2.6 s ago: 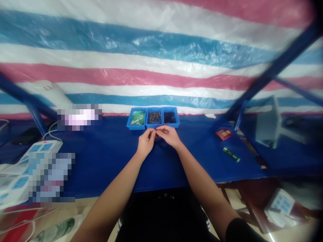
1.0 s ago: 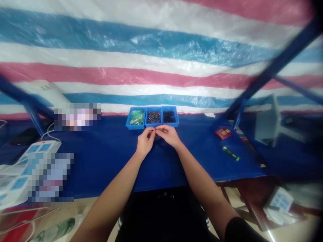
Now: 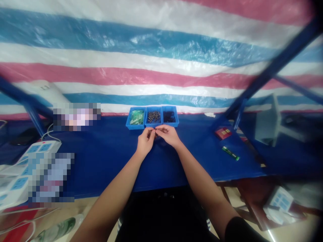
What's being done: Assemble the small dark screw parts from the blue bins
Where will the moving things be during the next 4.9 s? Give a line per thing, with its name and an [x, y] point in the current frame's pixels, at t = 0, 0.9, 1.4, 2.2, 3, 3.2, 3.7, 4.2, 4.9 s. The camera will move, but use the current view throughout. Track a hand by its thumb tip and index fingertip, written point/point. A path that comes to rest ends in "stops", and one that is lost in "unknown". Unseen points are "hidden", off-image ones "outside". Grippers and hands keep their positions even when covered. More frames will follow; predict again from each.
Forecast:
small dark screw part: [154, 128] [155, 129] [155, 129] [155, 129] [155, 130] [155, 129] [154, 129] [160, 127] [161, 124]
right hand: [157, 132]/[156, 129] [157, 131]/[155, 128] [157, 130]/[154, 128] [157, 130]/[155, 127] [157, 130]/[156, 130] [158, 130]/[156, 130] [157, 130]/[157, 131] [162, 125]/[162, 127] [163, 127]/[161, 124]

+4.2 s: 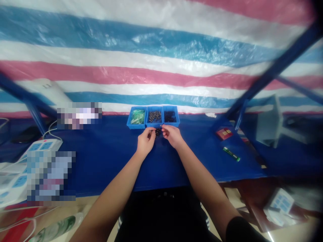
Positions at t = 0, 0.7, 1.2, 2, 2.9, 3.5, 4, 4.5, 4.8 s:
right hand: [163, 125]/[163, 127] [163, 126]/[162, 124] [162, 132]/[161, 131] [159, 130]/[158, 129] stops

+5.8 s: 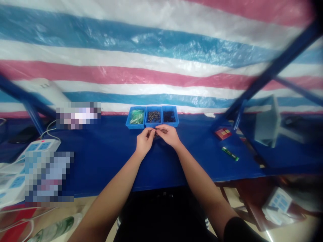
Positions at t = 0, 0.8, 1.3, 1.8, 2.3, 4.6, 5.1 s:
small dark screw part: [155, 128] [155, 128] [156, 129] [166, 125] hidden hidden hidden
right hand: [157, 131]/[156, 128] [158, 131]/[157, 128] [158, 130]/[157, 128] [166, 123]/[167, 122] [164, 129]/[162, 128] [191, 133]/[177, 131] [159, 131]/[158, 130]

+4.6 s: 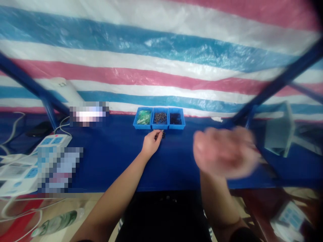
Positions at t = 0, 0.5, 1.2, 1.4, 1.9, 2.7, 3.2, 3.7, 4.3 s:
right hand: [200, 136]/[185, 134] [165, 133]/[163, 132] stops

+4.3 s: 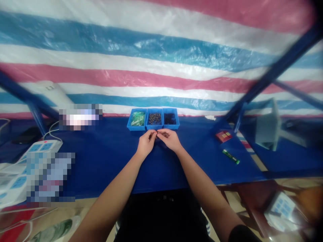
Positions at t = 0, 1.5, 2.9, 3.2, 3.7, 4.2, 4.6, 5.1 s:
left hand: [156, 134]/[157, 134] [156, 134]/[157, 135] [156, 134]/[157, 139] [155, 134]/[155, 141] [155, 134]/[155, 141] [156, 134]/[156, 141] [158, 136]/[159, 135] [158, 136]/[158, 135]
right hand: [159, 135]/[158, 132] [158, 136]/[157, 132] [158, 136]/[157, 133] [160, 133]/[160, 131] [162, 134]/[159, 132] [162, 138]/[161, 139] [161, 133]/[160, 134] [160, 133]/[160, 133]

